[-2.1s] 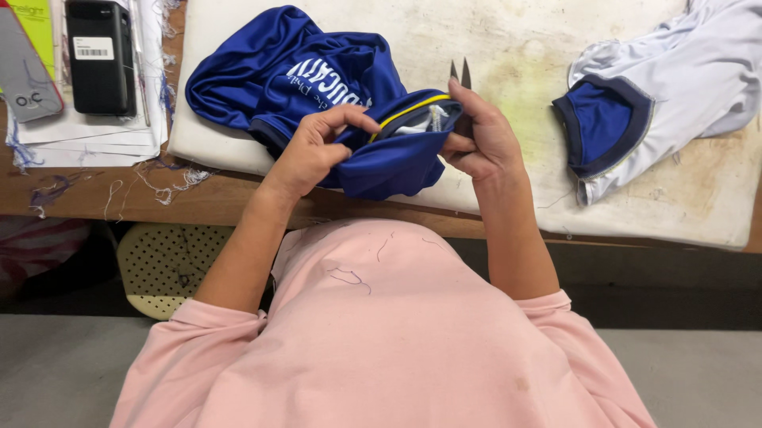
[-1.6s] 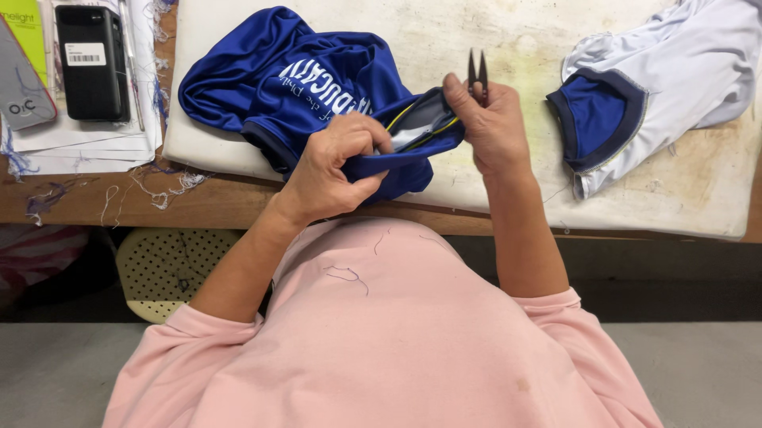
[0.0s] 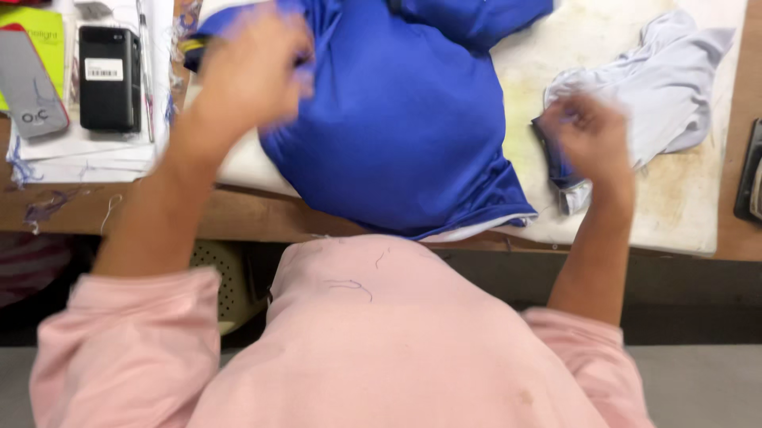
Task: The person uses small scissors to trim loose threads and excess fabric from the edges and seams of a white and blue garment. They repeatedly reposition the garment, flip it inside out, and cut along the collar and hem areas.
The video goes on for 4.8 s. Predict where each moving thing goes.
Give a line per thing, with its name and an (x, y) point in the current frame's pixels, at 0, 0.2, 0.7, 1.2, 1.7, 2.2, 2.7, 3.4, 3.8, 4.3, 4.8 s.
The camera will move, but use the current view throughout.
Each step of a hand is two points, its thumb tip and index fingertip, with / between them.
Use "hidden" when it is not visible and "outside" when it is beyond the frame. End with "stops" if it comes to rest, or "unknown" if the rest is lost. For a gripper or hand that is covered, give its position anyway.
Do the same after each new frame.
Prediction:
blue jersey with white lettering: (393, 107) (399, 113) (396, 107) (400, 77) (432, 86) (406, 92) (409, 94) (412, 91) (418, 94) (416, 99) (393, 118)
small black thread snips: (569, 117) (521, 222) (528, 234) (600, 167) (427, 151) (407, 130) (392, 137) (409, 134) (388, 142) (466, 158) (512, 167)
left hand: (317, 126)/(323, 95) (324, 217)/(334, 194) (322, 199)/(334, 194) (251, 85)/(256, 55) (360, 138)/(355, 132) (369, 138)/(361, 137) (368, 135)/(361, 135) (360, 149)/(355, 170) (363, 157)/(357, 183) (348, 153)/(345, 170) (364, 197)/(370, 179)
right hand: (558, 118)/(563, 109) (506, 226)/(514, 199) (523, 238)/(530, 230) (560, 159)/(576, 152) (391, 141)/(398, 128) (400, 130)/(400, 130) (390, 135)/(400, 142) (406, 135)/(410, 141) (388, 138)/(395, 152) (409, 121)/(411, 139) (499, 162)/(523, 164)

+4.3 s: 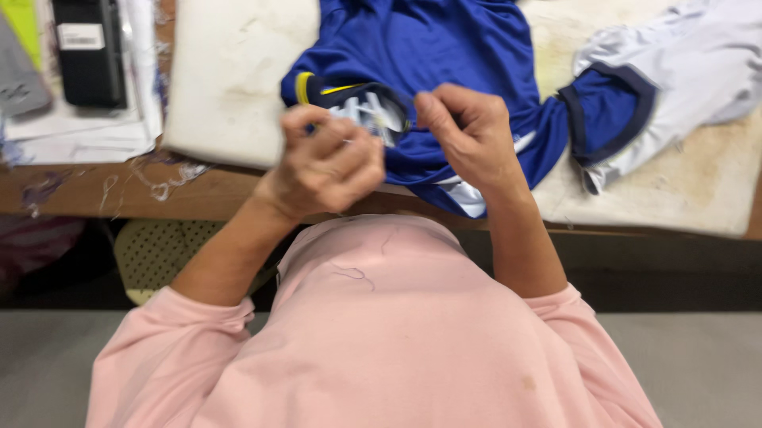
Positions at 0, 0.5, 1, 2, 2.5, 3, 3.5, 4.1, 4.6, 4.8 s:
blue jersey with white lettering: (435, 71) (406, 89) (426, 92) (407, 81) (406, 70) (386, 80) (397, 78) stops
small black thread snips: (486, 134) (533, 142) (614, 146) (604, 153) (543, 161) (555, 153) (533, 140) (546, 138) (505, 153) (496, 159)
left hand: (358, 134)/(355, 153) (375, 176)/(381, 157) (339, 63)/(343, 41) (328, 154)/(323, 135) (280, 129)/(267, 92) (497, 179)/(503, 159) (483, 167)/(477, 171) (465, 159)/(475, 152) (463, 151)/(469, 145) (461, 153)/(469, 147)
right hand: (426, 97)/(428, 117) (520, 135)/(546, 138) (585, 137)/(594, 132) (583, 145)/(579, 143) (522, 162)/(535, 152) (538, 165)/(526, 164) (505, 154)/(505, 150) (498, 150)/(504, 152) (498, 153)/(502, 160) (493, 155)/(496, 165)

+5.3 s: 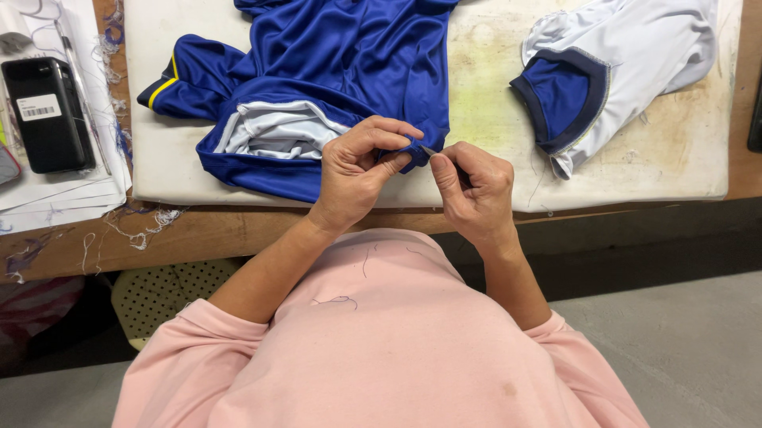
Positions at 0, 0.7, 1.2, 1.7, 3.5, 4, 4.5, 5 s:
small black thread snips: (438, 158) (502, 139) (453, 63) (401, 121) (595, 127) hidden hidden hidden
inside-out white jersey with navy collar: (613, 71) hidden hidden hidden (612, 68) (535, 89) (440, 115) (353, 123)
left hand: (409, 157)/(411, 149) (250, 117)/(207, 98) (206, 168)/(197, 167) (206, 148)/(189, 159) unknown
right hand: (432, 152)/(437, 164) (481, 131)/(488, 115) (444, 69)/(444, 66) (382, 127)/(393, 116) (562, 137)/(596, 129) unknown

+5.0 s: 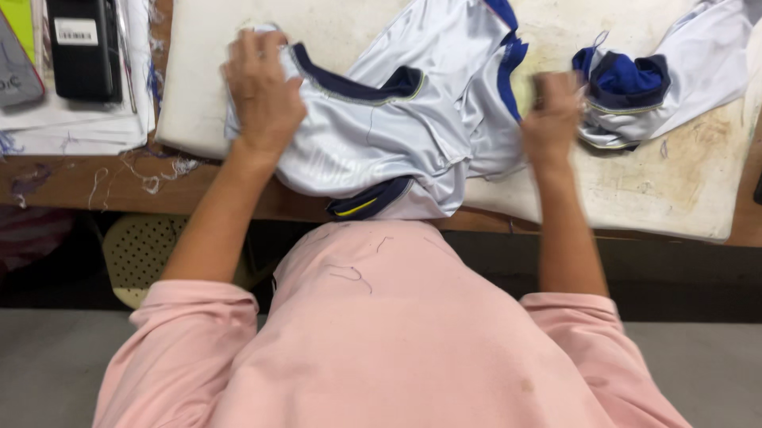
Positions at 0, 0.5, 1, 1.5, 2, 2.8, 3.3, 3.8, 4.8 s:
small black thread snips: hidden (427, 116) (409, 110) (420, 106) (429, 96) (398, 101) (450, 124) (448, 117) (441, 99)
inside-out white jersey with navy collar: (387, 119) (384, 117) (385, 117) (388, 116) (385, 112) (392, 112) (394, 114) (466, 56) (423, 89)
left hand: (308, 76)/(290, 55) (369, 98)/(365, 103) (387, 100)/(383, 104) (382, 95)/(377, 99) (380, 94)/(376, 94) (383, 97)/(381, 101) (306, 50)/(299, 42) (279, 78)/(285, 71) (395, 120)/(385, 94)
right hand: (533, 103)/(530, 87) (431, 101)/(415, 110) (402, 116)/(417, 113) (411, 105)/(424, 105) (417, 97)/(430, 100) (398, 108)/(410, 111) (443, 127)/(454, 120) (587, 133)/(598, 109) (436, 105)/(433, 106)

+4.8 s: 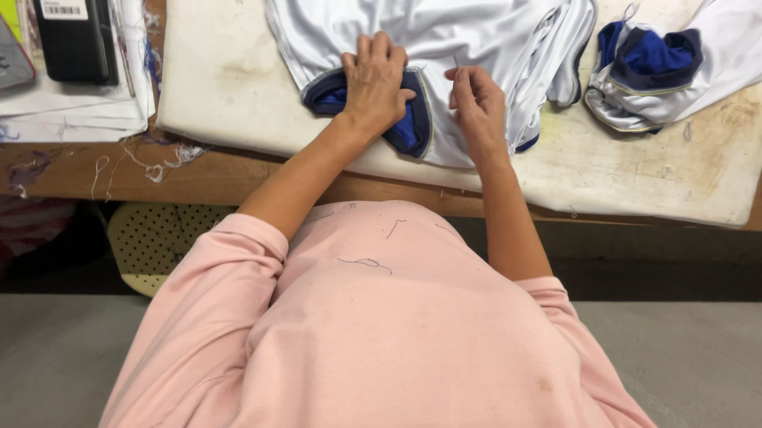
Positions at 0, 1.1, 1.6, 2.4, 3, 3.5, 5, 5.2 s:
small black thread snips: (460, 71) (439, 82) (439, 83) (442, 80) (550, 113) (581, 136) (483, 116) (512, 86)
inside-out white jersey with navy collar: (441, 59) (433, 52) (432, 53) (430, 57) (430, 59) (416, 70) (406, 52) (398, 57)
left hand: (410, 94)/(400, 64) (419, 73)/(420, 84) (409, 70)/(414, 78) (413, 79)/(416, 87) (360, 92)/(364, 76) (319, 91)/(311, 67) (453, 140)/(453, 120) (449, 131)/(455, 121)
right hand: (455, 78)/(450, 79) (429, 83)/(441, 80) (441, 92)/(435, 96) (449, 83)/(437, 90) (532, 108)/(550, 105) (563, 132)/(569, 133) (463, 115)/(463, 113) (492, 90)/(480, 101)

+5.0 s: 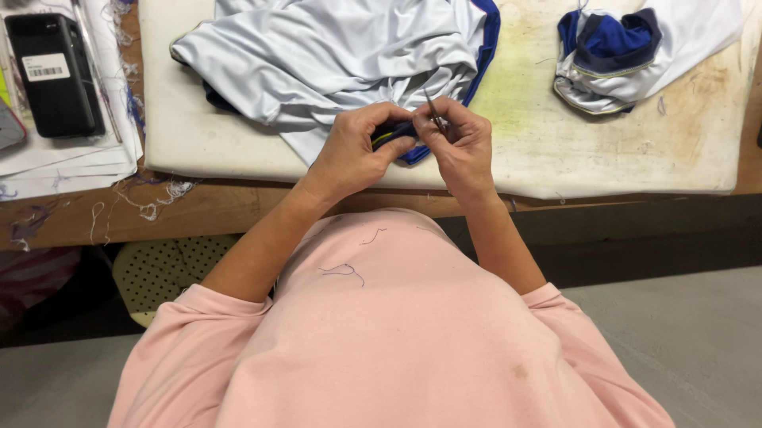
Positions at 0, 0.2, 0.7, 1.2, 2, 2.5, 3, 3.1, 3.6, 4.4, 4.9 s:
small black thread snips: (437, 117) (457, 85) (441, 94) (450, 93) (422, 135) (419, 133) (433, 127) (426, 130) (465, 112) (439, 115) (466, 88)
inside-out white jersey with navy collar: (351, 65) (343, 71) (342, 73) (338, 76) (333, 80) (333, 78) (333, 77) (335, 77) stops
left hand: (410, 144)/(408, 124) (403, 135)/(408, 125) (391, 127)/(395, 132) (378, 153)/(411, 128) (383, 150)/(411, 119) (382, 146)/(411, 115) (393, 151)/(408, 89) (400, 153)/(396, 83) (402, 138)/(392, 124) (399, 130)/(392, 97) (396, 138)/(387, 100)
right hand: (417, 118)/(417, 117) (439, 92)/(429, 103) (422, 100)/(420, 110) (460, 92)/(440, 106) (422, 129)/(424, 149) (424, 127)/(421, 147) (409, 139)/(410, 116) (396, 137)/(400, 128) (443, 101)/(445, 100) (433, 121)/(432, 120) (443, 105)/(441, 108)

